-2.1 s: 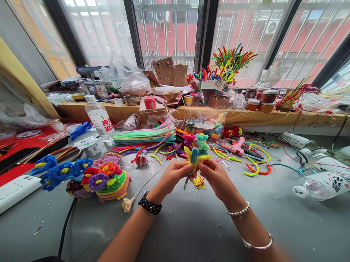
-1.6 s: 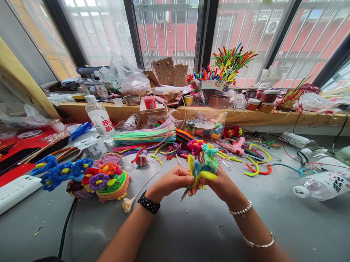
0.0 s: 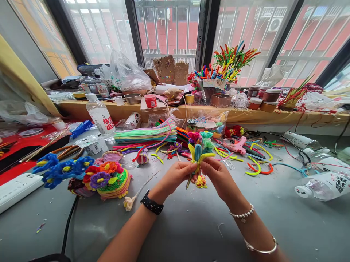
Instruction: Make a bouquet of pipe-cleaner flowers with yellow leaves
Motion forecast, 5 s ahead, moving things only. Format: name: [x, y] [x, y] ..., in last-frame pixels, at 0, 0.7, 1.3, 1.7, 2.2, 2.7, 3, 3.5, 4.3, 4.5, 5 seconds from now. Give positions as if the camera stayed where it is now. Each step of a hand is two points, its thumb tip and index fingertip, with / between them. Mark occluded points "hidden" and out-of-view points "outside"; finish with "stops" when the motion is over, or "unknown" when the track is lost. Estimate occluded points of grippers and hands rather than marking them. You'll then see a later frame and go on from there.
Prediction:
multicolored pipe-cleaner bouquet with yellow leaves: [198, 153] [197, 148] [197, 149] [197, 149] [198, 148] [199, 151] [200, 154] [205, 161] stops
left hand: [198, 164]/[198, 177] [196, 162]/[195, 174] [195, 162]/[195, 173] [197, 161]/[195, 174] [198, 162]/[196, 174] [196, 164]/[196, 177] [198, 167]/[196, 182] [196, 174]/[195, 191] [195, 179]/[196, 194] [195, 175]/[195, 192] [196, 176]/[196, 194]
right hand: [200, 163]/[198, 166] [200, 163]/[200, 165] [199, 166]/[197, 170] [201, 165]/[202, 169] [201, 164]/[203, 169] [202, 164]/[203, 169] [200, 167]/[199, 171] [202, 174]/[196, 180] [199, 178]/[194, 174] [201, 175]/[198, 179] [201, 175]/[199, 180]

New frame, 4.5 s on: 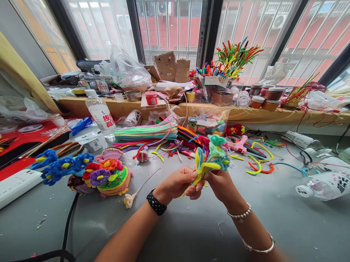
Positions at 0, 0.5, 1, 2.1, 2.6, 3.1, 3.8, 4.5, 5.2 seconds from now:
multicolored pipe-cleaner bouquet with yellow leaves: [208, 159] [208, 160] [208, 157] [208, 157] [207, 157] [207, 157] [207, 155] [198, 148] [199, 146]
left hand: [196, 173]/[196, 191] [197, 174]/[197, 192] [197, 172]/[197, 190] [197, 172]/[197, 189] [198, 171]/[197, 188] [197, 172]/[196, 188] [198, 171]/[195, 187] [197, 159]/[200, 172] [199, 160]/[197, 173]
right hand: [202, 173]/[199, 177] [203, 174]/[200, 178] [203, 171]/[200, 172] [203, 171]/[201, 169] [202, 171]/[200, 175] [202, 170]/[199, 170] [202, 171]/[200, 173] [205, 159]/[200, 160] [204, 162]/[202, 159]

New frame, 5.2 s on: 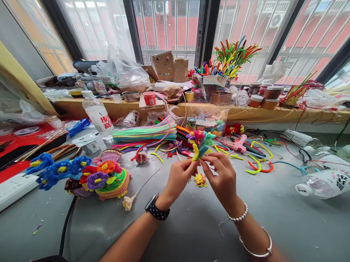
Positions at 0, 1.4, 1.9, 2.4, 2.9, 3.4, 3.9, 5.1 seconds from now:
multicolored pipe-cleaner bouquet with yellow leaves: [199, 146] [200, 148] [198, 147] [198, 147] [199, 147] [200, 148] [200, 151] [211, 150]
left hand: [199, 161]/[197, 174] [196, 164]/[197, 172] [196, 162]/[195, 174] [199, 159]/[197, 174] [199, 160]/[199, 170] [199, 159]/[198, 171] [197, 162]/[197, 176] [202, 163]/[204, 164]
right hand: [204, 162]/[201, 159] [199, 164]/[198, 170] [200, 162]/[202, 172] [202, 161]/[206, 171] [205, 159]/[205, 169] [205, 159]/[205, 168] [204, 163]/[202, 173] [201, 161]/[197, 159]

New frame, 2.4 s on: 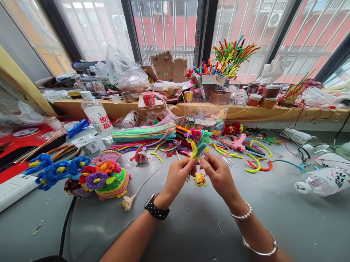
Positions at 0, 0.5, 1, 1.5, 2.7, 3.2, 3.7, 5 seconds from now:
multicolored pipe-cleaner bouquet with yellow leaves: [197, 146] [198, 146] [199, 147] [199, 150] [209, 149] [207, 147] [208, 149] [202, 147]
left hand: [198, 159]/[196, 174] [198, 159]/[198, 169] [198, 158]/[197, 170] [196, 161]/[196, 175] [200, 162]/[203, 163] [202, 165]/[202, 173] [204, 166]/[202, 177] [200, 165]/[201, 176]
right hand: [201, 161]/[205, 170] [204, 159]/[204, 168] [204, 158]/[204, 167] [202, 163]/[201, 172] [199, 160]/[196, 159] [200, 159]/[197, 155] [200, 160]/[197, 157] [203, 160]/[200, 170]

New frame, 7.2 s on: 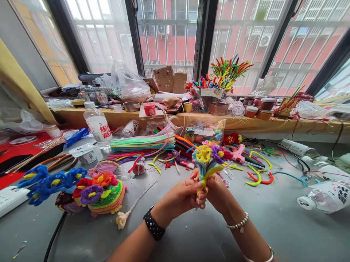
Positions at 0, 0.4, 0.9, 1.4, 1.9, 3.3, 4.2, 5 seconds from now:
multicolored pipe-cleaner bouquet with yellow leaves: [206, 165] [198, 156] [200, 157] [202, 157] [207, 159] [200, 157] stops
left hand: [203, 183]/[204, 195] [197, 173]/[199, 183] [199, 173]/[200, 182] [197, 173]/[201, 175] [198, 176]/[203, 179] [198, 178]/[199, 187] [198, 181]/[196, 187] [197, 174]/[199, 185]
right hand: [208, 178]/[192, 177] [200, 170]/[194, 173] [200, 171]/[195, 171] [195, 172]/[192, 169] [197, 171]/[196, 170] [207, 169]/[199, 174] [204, 175]/[198, 175] [202, 172]/[194, 175]

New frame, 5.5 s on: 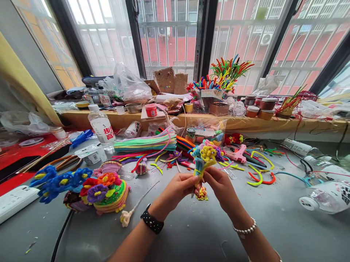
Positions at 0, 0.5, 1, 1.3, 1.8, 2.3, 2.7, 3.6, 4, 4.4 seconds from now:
multicolored pipe-cleaner bouquet with yellow leaves: [202, 160] [201, 159] [202, 157] [202, 157] [202, 156] [197, 156] [199, 158] stops
left hand: [201, 177]/[200, 190] [199, 177]/[199, 189] [199, 174]/[199, 186] [201, 174]/[201, 184] [200, 174]/[200, 185] [195, 173]/[197, 180] [197, 179]/[196, 187] [198, 180]/[197, 186] [198, 181]/[198, 190] [198, 179]/[199, 185]
right hand: [202, 172]/[198, 177] [202, 171]/[200, 177] [206, 175]/[202, 177] [206, 173]/[201, 174] [203, 171]/[199, 172] [203, 174]/[197, 173] [203, 175]/[202, 179] [209, 176]/[202, 174] stops

